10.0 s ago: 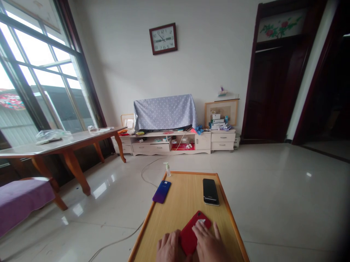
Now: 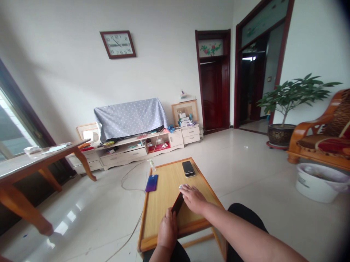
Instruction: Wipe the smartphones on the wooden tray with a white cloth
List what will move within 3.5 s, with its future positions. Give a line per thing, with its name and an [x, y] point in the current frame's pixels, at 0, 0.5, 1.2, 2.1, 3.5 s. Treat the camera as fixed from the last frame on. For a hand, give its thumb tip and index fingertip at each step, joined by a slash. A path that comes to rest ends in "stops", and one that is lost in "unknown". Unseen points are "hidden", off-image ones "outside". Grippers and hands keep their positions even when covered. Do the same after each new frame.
red smartphone: [177, 205] [176, 203] [177, 192] hidden [192, 237]
small white cloth: [182, 188] [180, 186] [174, 189] [182, 187] [195, 191]
left hand: [173, 214]/[174, 210] [171, 212]/[173, 208] [173, 207]/[173, 201] unknown
right hand: [185, 196]/[178, 190] [184, 197]/[177, 187] [190, 205]/[175, 190] [188, 209]/[180, 192] [199, 193]/[194, 187]

